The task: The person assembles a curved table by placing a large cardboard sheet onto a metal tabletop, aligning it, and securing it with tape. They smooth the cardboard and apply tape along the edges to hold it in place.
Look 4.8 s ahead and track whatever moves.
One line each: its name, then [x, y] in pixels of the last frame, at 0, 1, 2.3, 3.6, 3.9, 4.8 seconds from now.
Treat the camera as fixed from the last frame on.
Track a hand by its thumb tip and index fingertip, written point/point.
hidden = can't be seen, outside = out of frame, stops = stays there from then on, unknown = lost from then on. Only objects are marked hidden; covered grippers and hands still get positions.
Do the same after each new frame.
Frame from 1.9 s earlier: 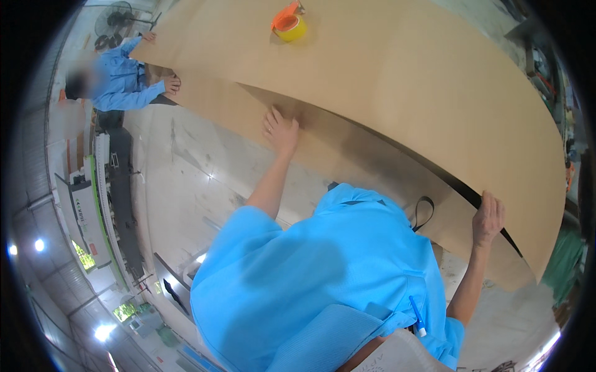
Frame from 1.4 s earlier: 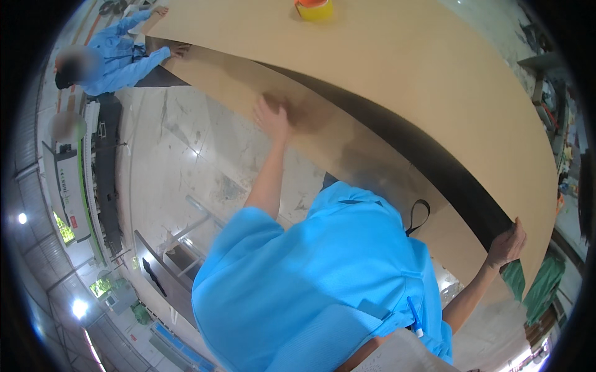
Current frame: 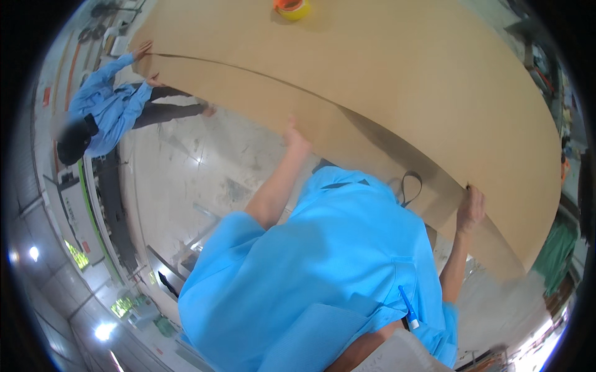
large brown cardboard sheet: [391, 60] [447, 104] [503, 180] [513, 176] [281, 24] [281, 24]
long folded cardboard flap: [326, 130] [415, 193] [459, 215] [447, 207] [435, 204] [343, 153]
left hand: [290, 115]/[300, 112] [412, 167]/[438, 154] [542, 252]/[550, 268] [474, 218]/[489, 213] [477, 218]/[490, 214] [333, 137]/[351, 118]
right hand: [470, 191]/[472, 184] [415, 254]/[415, 259] [482, 240]/[476, 258] [477, 261]/[476, 254] [478, 264]/[478, 255] [412, 234]/[415, 222]

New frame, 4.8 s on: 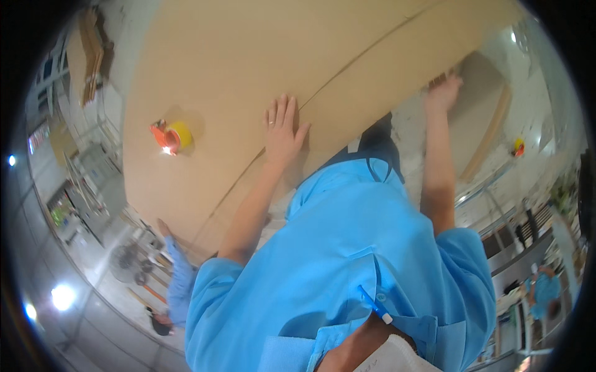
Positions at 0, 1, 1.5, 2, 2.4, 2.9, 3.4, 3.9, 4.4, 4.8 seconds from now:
long folded cardboard flap: [340, 112] [256, 192] stops
orange tape dispenser with yellow roll: [172, 137] [172, 137] [172, 137] [172, 137] [172, 137] [172, 137] [156, 88] [156, 70] stops
left hand: [307, 122]/[291, 98] [315, 167]/[282, 146] [260, 215]/[261, 202] [230, 240]/[231, 231] [217, 235]/[218, 240] [221, 178]/[208, 175] [223, 183]/[210, 180] [222, 186]/[208, 184] [221, 169]/[206, 172] [220, 167]/[205, 170]
right hand: [457, 78]/[445, 67] [301, 79]/[295, 60] [223, 165]/[210, 160] [225, 158]/[212, 152] [230, 159]/[217, 154] [196, 164]/[190, 150] [168, 87]/[174, 82] [166, 64]/[175, 62] stops

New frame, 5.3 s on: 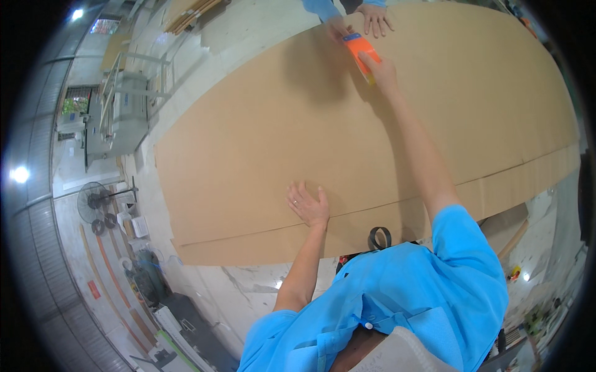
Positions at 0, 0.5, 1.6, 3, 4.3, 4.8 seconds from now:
orange tape dispenser with yellow roll: [363, 56] [358, 65] [394, 252] hidden hidden outside
left hand: [320, 189]/[301, 181] [320, 187]/[301, 180] [336, 166]/[327, 150] [370, 122]/[354, 102] [384, 118]/[367, 98] [376, 152]/[369, 137]
right hand: [360, 54]/[365, 65] [354, 67]/[362, 77] [396, 263]/[396, 257] [391, 211]/[384, 213] [397, 243]/[397, 246] [430, 239]/[427, 239]

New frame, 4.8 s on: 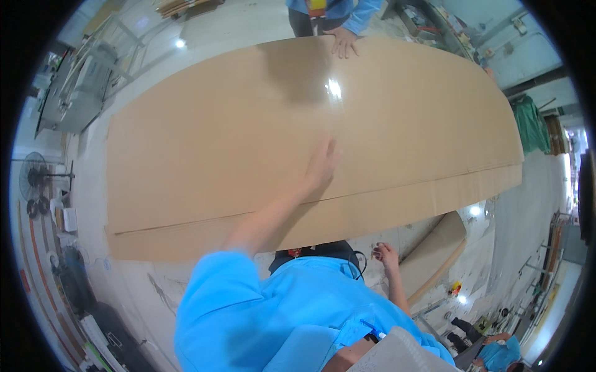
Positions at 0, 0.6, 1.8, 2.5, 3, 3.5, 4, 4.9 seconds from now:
orange tape dispenser with yellow roll: [317, 7] [317, 7] [359, 93] [366, 96] [353, 90] [383, 83] [265, 138] [203, 125]
right hand: [380, 243]/[376, 244] [409, 135]/[408, 128] [354, 86]/[355, 75] [353, 81]/[349, 75] [331, 78]/[337, 81] [369, 55]/[360, 55] [253, 144]/[252, 136] [167, 133]/[179, 126]

